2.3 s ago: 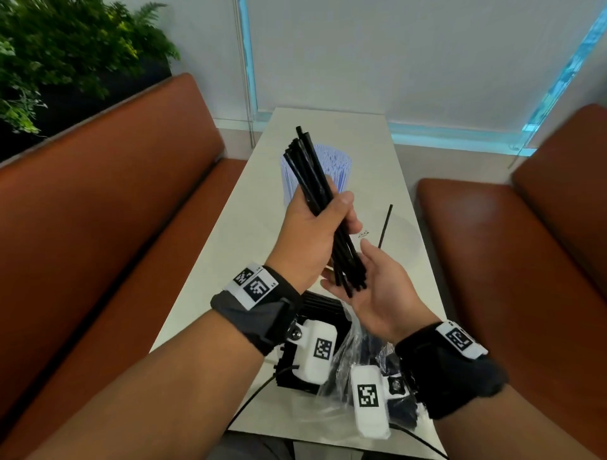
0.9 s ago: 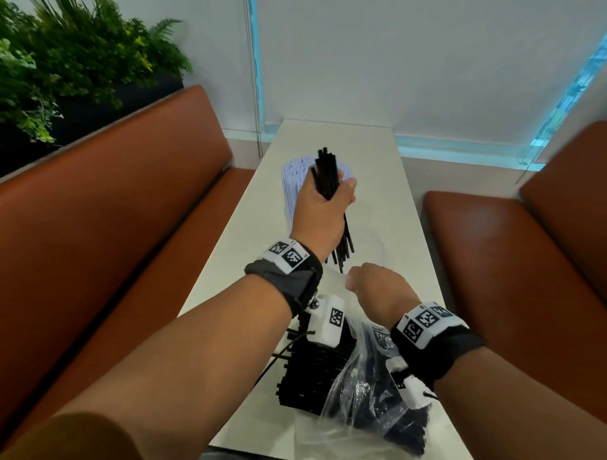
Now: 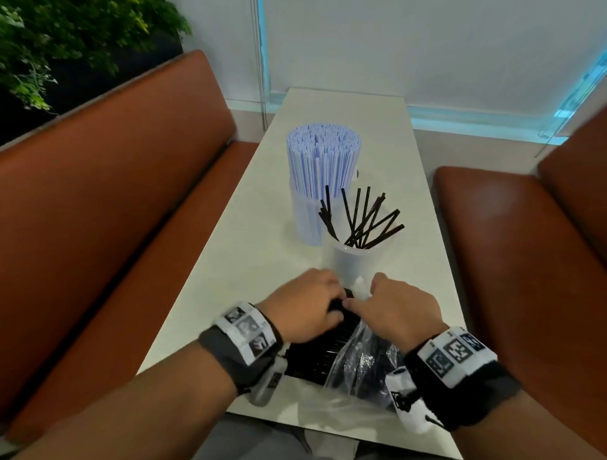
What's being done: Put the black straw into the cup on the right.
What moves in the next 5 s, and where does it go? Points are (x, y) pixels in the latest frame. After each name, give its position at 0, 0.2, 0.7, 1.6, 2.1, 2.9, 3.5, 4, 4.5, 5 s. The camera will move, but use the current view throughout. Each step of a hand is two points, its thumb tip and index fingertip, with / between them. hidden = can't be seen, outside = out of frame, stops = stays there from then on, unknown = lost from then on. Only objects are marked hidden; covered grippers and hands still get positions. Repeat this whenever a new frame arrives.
bundle of black straws: hidden (341, 300) (327, 294) (313, 262) (305, 194) (314, 204) (296, 158) (344, 220) hidden hidden
clear plastic bag of black straws: (358, 360) (360, 364) (361, 357) (362, 349) (362, 349) (362, 349) (362, 349) (362, 349) (362, 349) (357, 359)
left hand: (342, 311)/(344, 295) (346, 330)/(351, 298) (330, 297)/(333, 291) (315, 265)/(315, 260) (328, 177)/(325, 178) (335, 196)/(330, 196) (299, 124)/(300, 130) (361, 210)/(348, 217) (364, 205)/(341, 174) (344, 329)/(345, 302)
right hand: (348, 298)/(374, 294) (363, 308)/(371, 300) (363, 292)/(354, 290) (386, 238)/(363, 246) (382, 228)/(350, 239) (323, 259)/(337, 265) (356, 262)/(363, 245) (359, 251)/(363, 259) (358, 253)/(360, 250) (357, 306)/(370, 302)

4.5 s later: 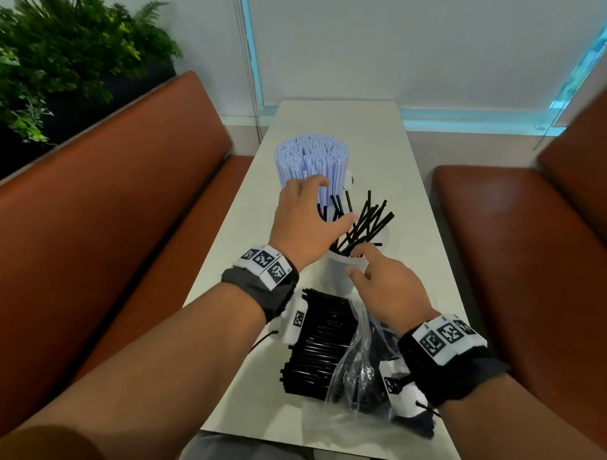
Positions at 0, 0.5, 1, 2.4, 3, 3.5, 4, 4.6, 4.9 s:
bundle of black straws: hidden hidden (343, 313) (302, 226) (309, 204) (311, 224) (301, 203) (317, 195) (320, 184)
left hand: (353, 215)/(328, 185) (344, 342)/(343, 313) (334, 322)/(339, 309) (325, 231)/(322, 226) (331, 202)/(323, 197) (323, 205)/(322, 192) (289, 173)/(285, 172) (328, 176)/(322, 174) (325, 153)/(319, 148)
right hand: (352, 263)/(354, 260) (356, 317)/(368, 312) (362, 307)/(368, 297) (373, 239)/(343, 254) (350, 241)/(322, 244) (316, 281)/(327, 283) (359, 267)/(363, 255) (355, 261)/(364, 265) (356, 262)/(366, 268)

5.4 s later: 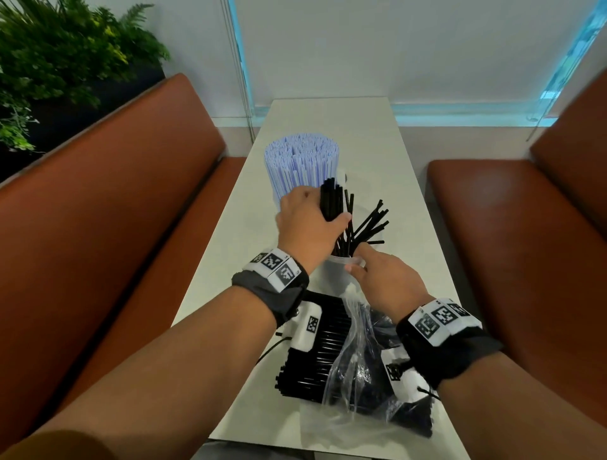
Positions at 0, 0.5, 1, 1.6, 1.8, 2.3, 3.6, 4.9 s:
bundle of black straws: hidden hidden hidden hidden hidden hidden (337, 310) (318, 299)
left hand: (350, 212)/(333, 209) (364, 242)/(321, 192) (388, 226)/(366, 182) (379, 216)/(379, 192) (375, 212)/(371, 193) (371, 212)/(363, 200) (348, 333)/(346, 312) (358, 306)/(357, 291)
right hand: (349, 261)/(360, 265) (339, 270)/(353, 255) (342, 269)/(354, 262) (338, 267)/(354, 262) (337, 267)/(355, 264) (337, 265)/(353, 258) (354, 313)/(366, 312) (385, 257)/(355, 275)

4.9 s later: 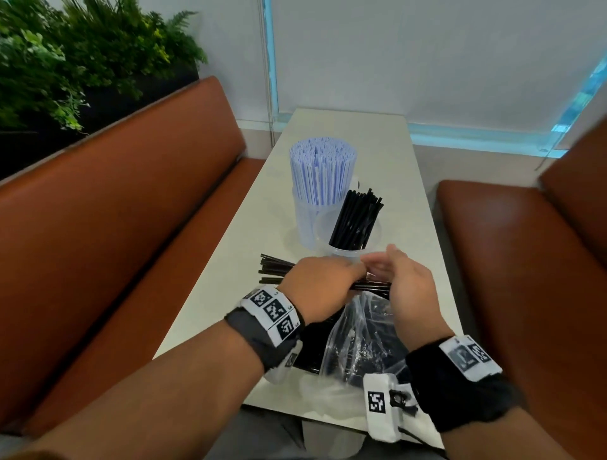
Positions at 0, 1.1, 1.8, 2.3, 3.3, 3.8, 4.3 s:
bundle of black straws: (327, 278) (339, 226) (333, 205) hidden hidden hidden hidden
bundle of black straws: hidden hidden hidden hidden (351, 294) (298, 281) (317, 253)
clear plastic bag of black straws: (360, 346) (360, 346) (360, 346) (360, 346) (357, 346) (357, 331) (355, 319)
left hand: (362, 288)/(362, 275) (352, 201)/(351, 201) (349, 184)/(343, 187) (337, 198)/(325, 176) (357, 310)/(353, 298) (298, 281)/(295, 275) (311, 258)/(310, 256)
right hand: (391, 246)/(363, 259) (342, 274)/(343, 283) (353, 255)/(363, 256) (370, 250)/(376, 248) (361, 291)/(364, 279) (361, 270)/(362, 284) (375, 212)/(355, 221)

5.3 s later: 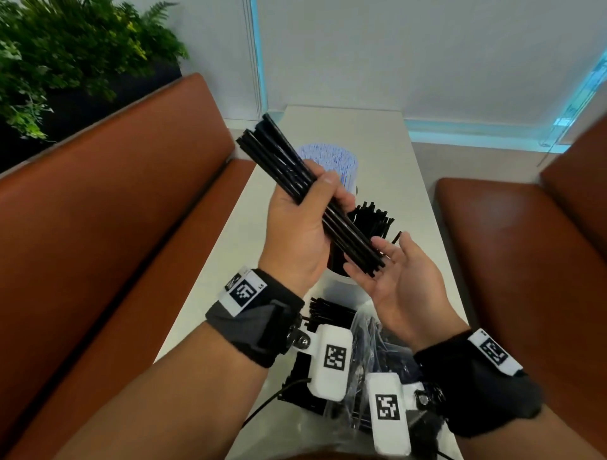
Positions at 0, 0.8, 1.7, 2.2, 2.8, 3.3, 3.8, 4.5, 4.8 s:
bundle of black straws: (314, 197) (289, 160) hidden hidden hidden hidden hidden hidden hidden
bundle of black straws: hidden hidden hidden hidden (351, 322) (278, 305) (315, 294) (311, 285) (282, 220)
clear plastic bag of black straws: (368, 365) (368, 365) (368, 365) (357, 386) (363, 386) (360, 382) (360, 366) stops
left hand: (340, 183)/(336, 181) (292, 131)/(291, 132) (352, 246)/(323, 223) (344, 343)/(350, 318) (352, 344)/(355, 326) (255, 302)/(260, 298) (298, 303)/(301, 295) (334, 288)/(337, 275) (306, 210)/(302, 206)
right hand: (399, 233)/(364, 240) (341, 287)/(346, 256) (343, 283)/(348, 284) (357, 331)/(371, 324) (366, 323)/(376, 330) (355, 285)/(365, 309) (384, 245)/(355, 260) (369, 235)/(339, 254) (379, 236)/(350, 246)

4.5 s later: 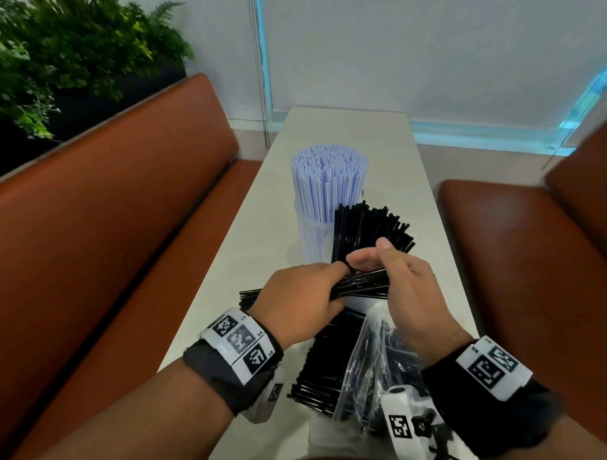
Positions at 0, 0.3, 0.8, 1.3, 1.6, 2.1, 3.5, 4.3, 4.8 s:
bundle of black straws: (322, 289) (296, 223) (319, 224) (326, 212) (327, 200) hidden hidden hidden hidden
bundle of black straws: hidden hidden hidden hidden hidden hidden (343, 325) (320, 309) (339, 264)
clear plastic bag of black straws: (373, 372) (373, 372) (373, 372) (373, 372) (373, 372) (373, 372) (377, 385) stops
left hand: (345, 292)/(349, 279) (320, 213)/(316, 210) (334, 204)/(330, 201) (332, 180)/(332, 182) (338, 179)/(336, 181) (366, 246)/(341, 222) (343, 331)/(347, 313) (315, 318)/(320, 306) (359, 275)/(362, 257)
right hand: (382, 239)/(351, 259) (391, 240)/(361, 250) (376, 231)/(344, 238) (337, 273)/(357, 277) (352, 288)/(360, 293) (353, 284)/(356, 287) (377, 314)/(383, 311) (374, 272)/(354, 280) (423, 233)/(381, 243)

